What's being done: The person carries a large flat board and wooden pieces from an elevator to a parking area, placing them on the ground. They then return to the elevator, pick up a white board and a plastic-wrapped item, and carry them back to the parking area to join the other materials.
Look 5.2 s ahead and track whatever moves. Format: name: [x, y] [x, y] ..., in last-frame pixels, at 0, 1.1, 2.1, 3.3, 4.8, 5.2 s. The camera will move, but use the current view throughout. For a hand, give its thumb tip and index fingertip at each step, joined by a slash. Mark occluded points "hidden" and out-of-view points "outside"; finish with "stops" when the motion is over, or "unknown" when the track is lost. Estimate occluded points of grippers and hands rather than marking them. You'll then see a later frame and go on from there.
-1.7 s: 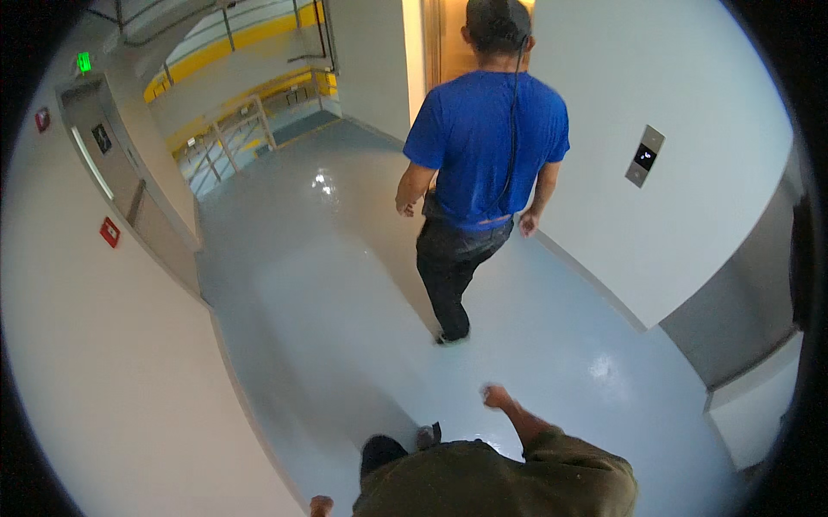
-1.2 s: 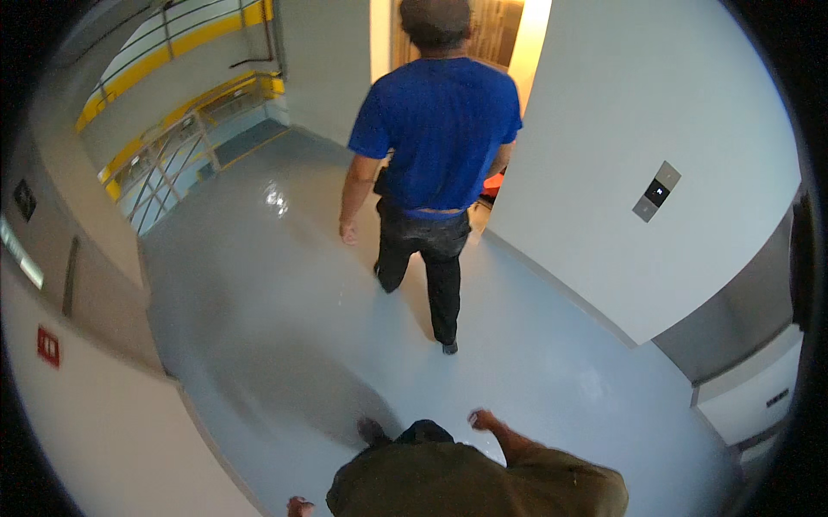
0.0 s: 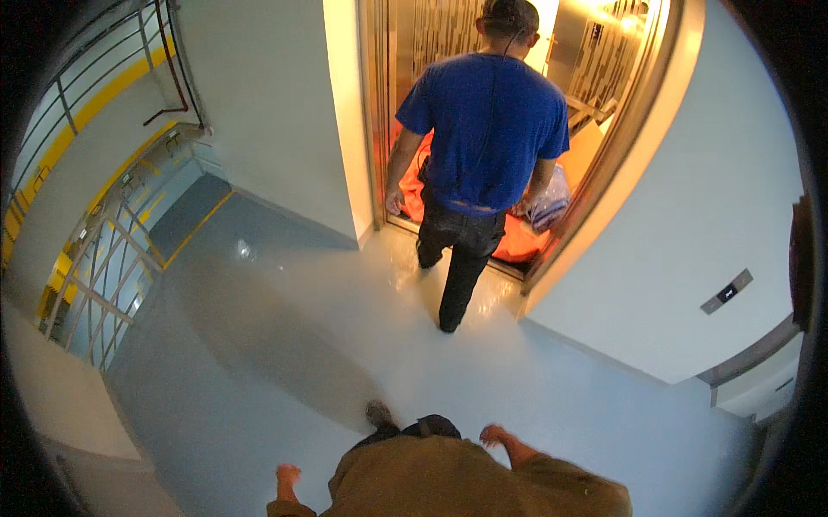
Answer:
left hand: [297, 468]/[293, 469] [295, 252]/[295, 251] [342, 205]/[344, 206] [384, 182]/[385, 183] [371, 200]/[371, 203] [364, 210]/[362, 214]
right hand: [477, 436]/[477, 436] [428, 268]/[431, 273] [463, 262]/[462, 267] [462, 251]/[461, 255] [457, 262]/[455, 265] [446, 269]/[446, 276]

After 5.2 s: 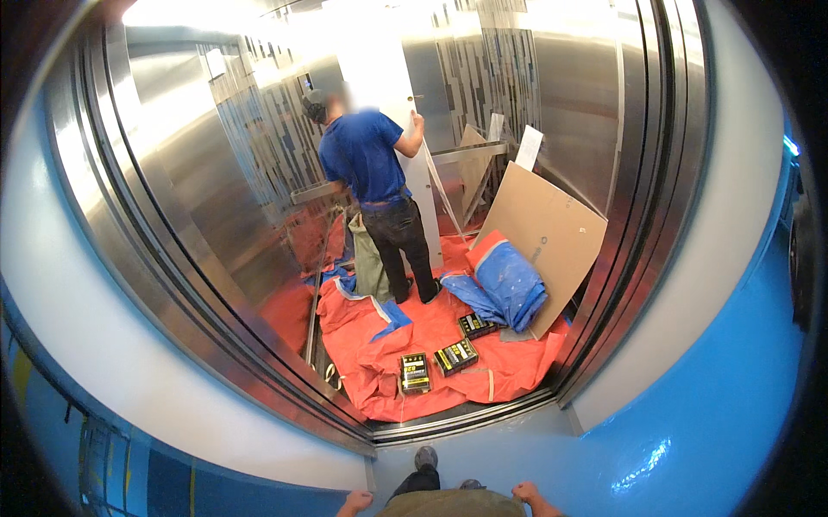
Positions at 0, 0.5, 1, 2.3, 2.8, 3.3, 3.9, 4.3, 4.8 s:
left hand: [371, 498]/[370, 499] [358, 515]/[358, 513] outside outside outside outside outside outside outside
right hand: [509, 492]/[512, 494] [505, 507]/[504, 513] outside outside outside outside outside unknown

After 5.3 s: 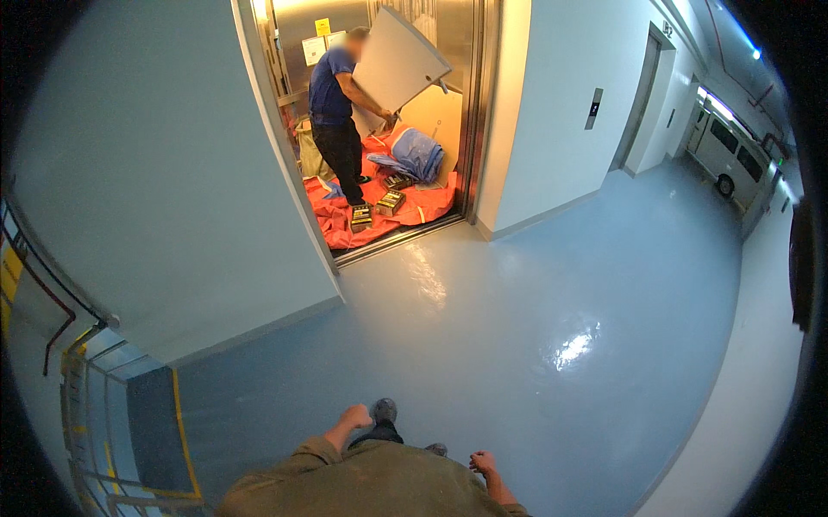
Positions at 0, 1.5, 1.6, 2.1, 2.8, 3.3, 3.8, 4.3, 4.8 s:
left hand: [367, 421]/[362, 417] [356, 427]/[351, 420] [357, 428]/[352, 421] [353, 431]/[347, 427] [342, 423]/[336, 420] [331, 381]/[328, 382] [315, 316]/[317, 318] [349, 241]/[348, 243] [338, 200]/[338, 202]
right hand: [470, 456]/[470, 457] [470, 467]/[470, 468] [470, 468]/[469, 470] [472, 467]/[472, 469] [469, 464]/[471, 467] [467, 421]/[468, 427] [416, 326]/[418, 329] [433, 315]/[438, 322] [425, 195]/[426, 198]

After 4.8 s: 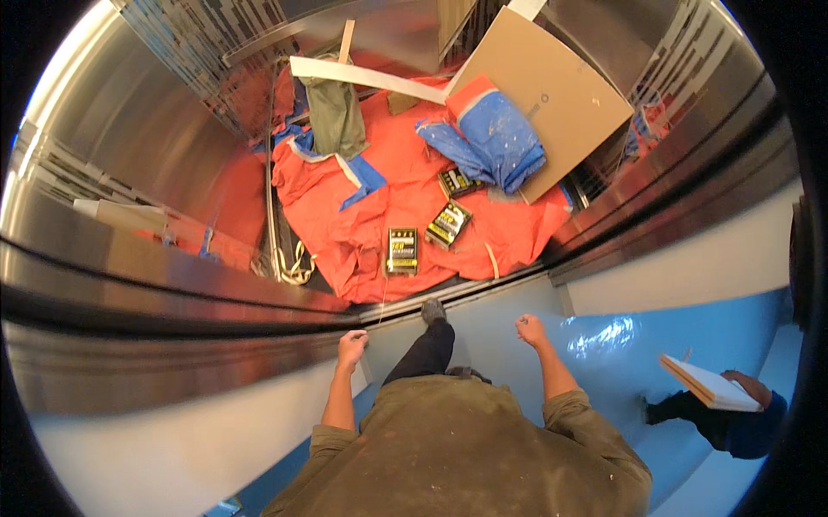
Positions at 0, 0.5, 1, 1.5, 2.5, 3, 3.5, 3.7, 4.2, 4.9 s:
large brown drywall board: [541, 101] [541, 101] [541, 101] [541, 101] [535, 89] [515, 83] [506, 84] [504, 81] [506, 97] [486, 110]
narrow white drywall strip with printed diagrams: [369, 78] [369, 78] [369, 78] [369, 78] [402, 61] [410, 7] outside outside outside outside
left hand: [367, 336]/[367, 334] [328, 185]/[327, 183] [299, 79]/[291, 84] [299, 87]/[292, 93] [299, 62]/[287, 65] [354, 0]/[345, 2] outside outside outside outside
right hand: [518, 324]/[518, 327] [499, 301]/[504, 306] [460, 76]/[461, 81] [473, 152]/[476, 155] [549, 48]/[556, 45] [523, 35]/[527, 34] [510, 32]/[516, 34] [504, 29]/[511, 33] [523, 49]/[528, 49] [524, 54]/[524, 55]

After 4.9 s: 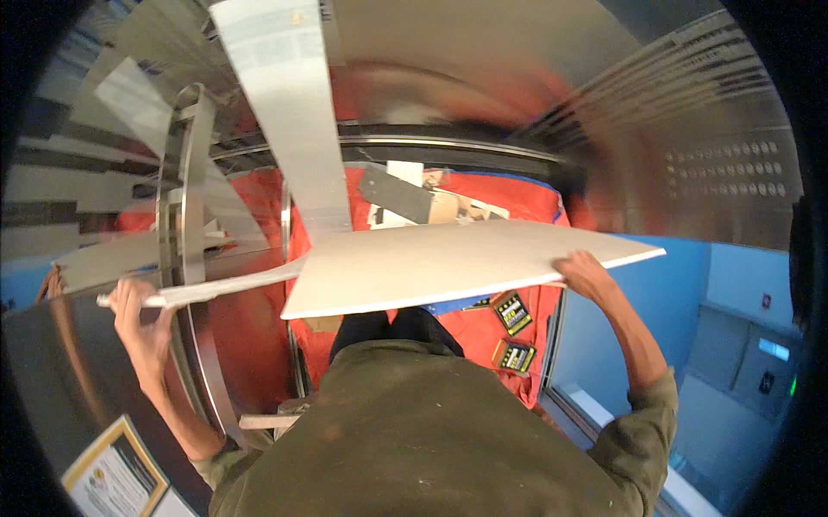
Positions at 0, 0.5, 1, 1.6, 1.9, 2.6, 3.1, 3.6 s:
large brown drywall board: [453, 262] [482, 273] [483, 264] [481, 267] [481, 270] [488, 283] [479, 280] [485, 256]
narrow white drywall strip with printed diagrams: [213, 288] [254, 188] [279, 143] [272, 141] [278, 137] [264, 141] [246, 145] [235, 173]
long white drywall strip with faded lettering: [295, 129] [295, 129] [295, 129] [298, 80] [302, 83] [304, 101] [328, 87] [376, 134]
left hand: [172, 303]/[152, 296] [234, 122]/[220, 84] [265, 69]/outside [259, 66]/[257, 5] [265, 62]/[262, 2] [259, 69]/[254, 9] [246, 65]/[250, 13] [212, 90]/[223, 46]
right hand: [567, 273]/[565, 272] [599, 316]/[597, 313] [560, 313]/[560, 310] [547, 315]/[548, 313] [546, 320]/[546, 317] [545, 327]/[544, 324] [540, 325]/[540, 318] [548, 281]/[549, 280]

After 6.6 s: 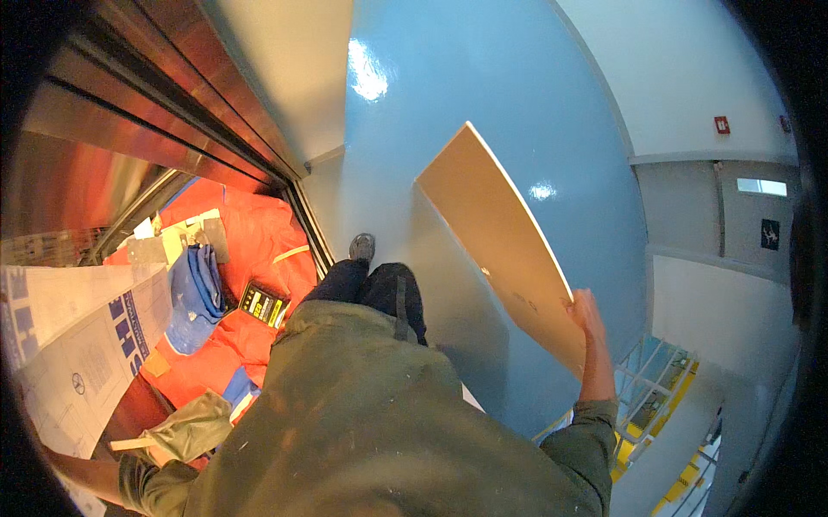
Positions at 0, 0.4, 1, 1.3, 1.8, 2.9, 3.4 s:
large brown drywall board: [505, 252] [515, 262] [526, 254] [520, 237] [517, 229] [574, 278] [566, 274]
narrow white drywall strip with printed diagrams: hidden [103, 412] [359, 441] [451, 369] [518, 285] [547, 280] [490, 271]
long white drywall strip with faded lettering: hidden [74, 300] [345, 328] [455, 259] [547, 162] [587, 152] [512, 146]
right hand: [565, 305]/[572, 303] [554, 301]/[559, 298] [545, 265]/[551, 259] [548, 274]/[557, 266] [555, 291]/[563, 291] [567, 347]/[567, 349] [567, 342]/[571, 349]

